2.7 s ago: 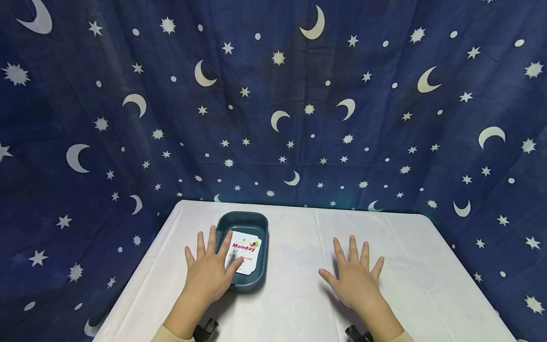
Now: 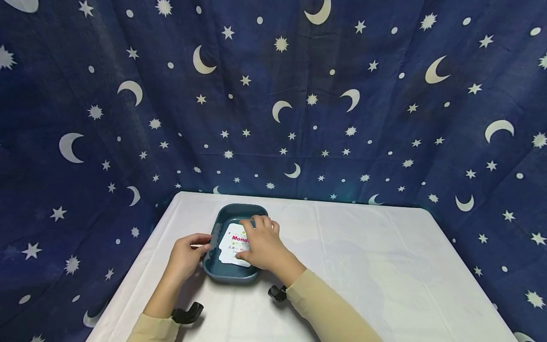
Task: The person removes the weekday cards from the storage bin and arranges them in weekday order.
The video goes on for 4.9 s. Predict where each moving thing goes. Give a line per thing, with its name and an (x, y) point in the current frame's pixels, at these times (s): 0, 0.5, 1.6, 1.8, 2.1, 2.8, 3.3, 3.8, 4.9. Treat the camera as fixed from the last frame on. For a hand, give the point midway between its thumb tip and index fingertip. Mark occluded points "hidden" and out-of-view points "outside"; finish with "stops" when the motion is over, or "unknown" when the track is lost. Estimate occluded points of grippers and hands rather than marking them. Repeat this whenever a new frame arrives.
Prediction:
Monday flashcard: (239, 245) (239, 245) (237, 244) (237, 243) (238, 242) (239, 240) (240, 238) (241, 237) (271, 226)
right hand: (238, 240) (235, 240) (236, 243) (236, 240) (237, 238) (241, 229) (243, 228) (245, 226) (276, 214)

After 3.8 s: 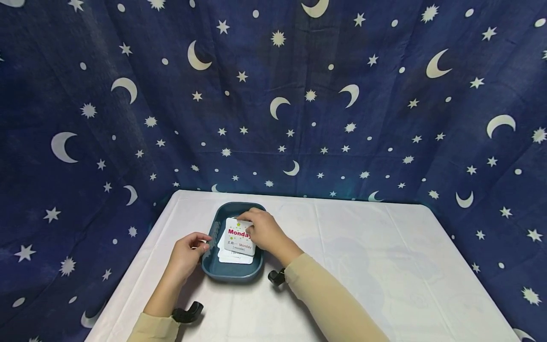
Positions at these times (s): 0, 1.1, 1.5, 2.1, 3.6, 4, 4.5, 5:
Monday flashcard: (239, 237) (269, 225) (281, 229) (284, 234) stops
right hand: (244, 224) (275, 212) (287, 217) (289, 223) (291, 220) (292, 214) (282, 210) (266, 211)

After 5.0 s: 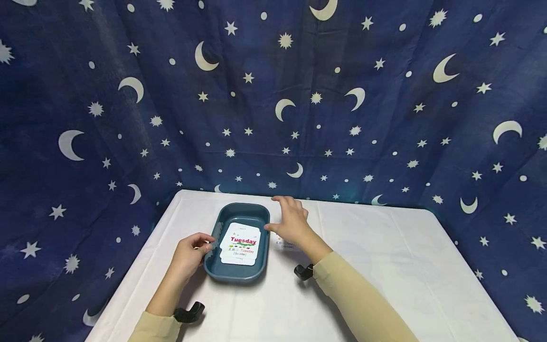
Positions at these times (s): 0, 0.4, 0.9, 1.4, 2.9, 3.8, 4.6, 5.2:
right hand: (270, 212) (253, 219) (239, 228) (232, 235) (236, 242) (236, 242) (242, 233) (246, 228)

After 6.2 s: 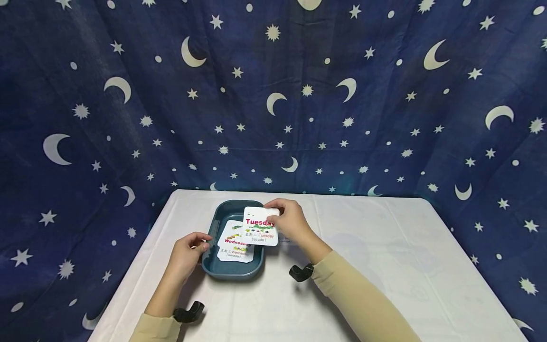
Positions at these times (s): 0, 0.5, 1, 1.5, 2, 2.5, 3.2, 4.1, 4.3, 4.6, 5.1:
Tuesday flashcard: (261, 226) (282, 224) (302, 226) (315, 228) stops
right hand: (267, 214) (289, 211) (308, 213) (320, 216) (323, 222) (323, 223) (323, 225) (319, 215) (315, 214) (307, 214) (287, 216)

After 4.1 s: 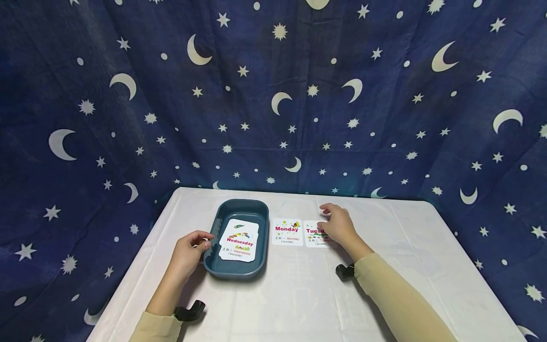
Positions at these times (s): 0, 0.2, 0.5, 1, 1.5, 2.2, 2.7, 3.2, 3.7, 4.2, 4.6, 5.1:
right hand: (322, 216) (318, 215) (310, 214) (290, 216) (267, 217) (239, 227) (230, 233) (227, 236) (231, 239) (232, 238) (235, 241) (236, 232)

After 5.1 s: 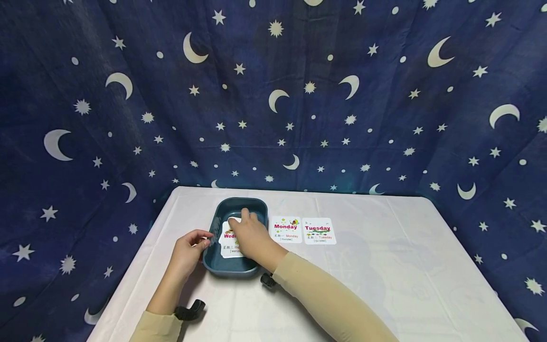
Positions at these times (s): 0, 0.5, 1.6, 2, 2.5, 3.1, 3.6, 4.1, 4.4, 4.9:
Wednesday flashcard: (238, 238) (238, 239) (245, 230) (252, 225) (275, 221) (303, 224) (323, 227) (339, 230) (345, 232) (352, 232)
right hand: (236, 232) (238, 229) (253, 217) (261, 211) (284, 207) (311, 211) (333, 215) (348, 218) (354, 220) (361, 223)

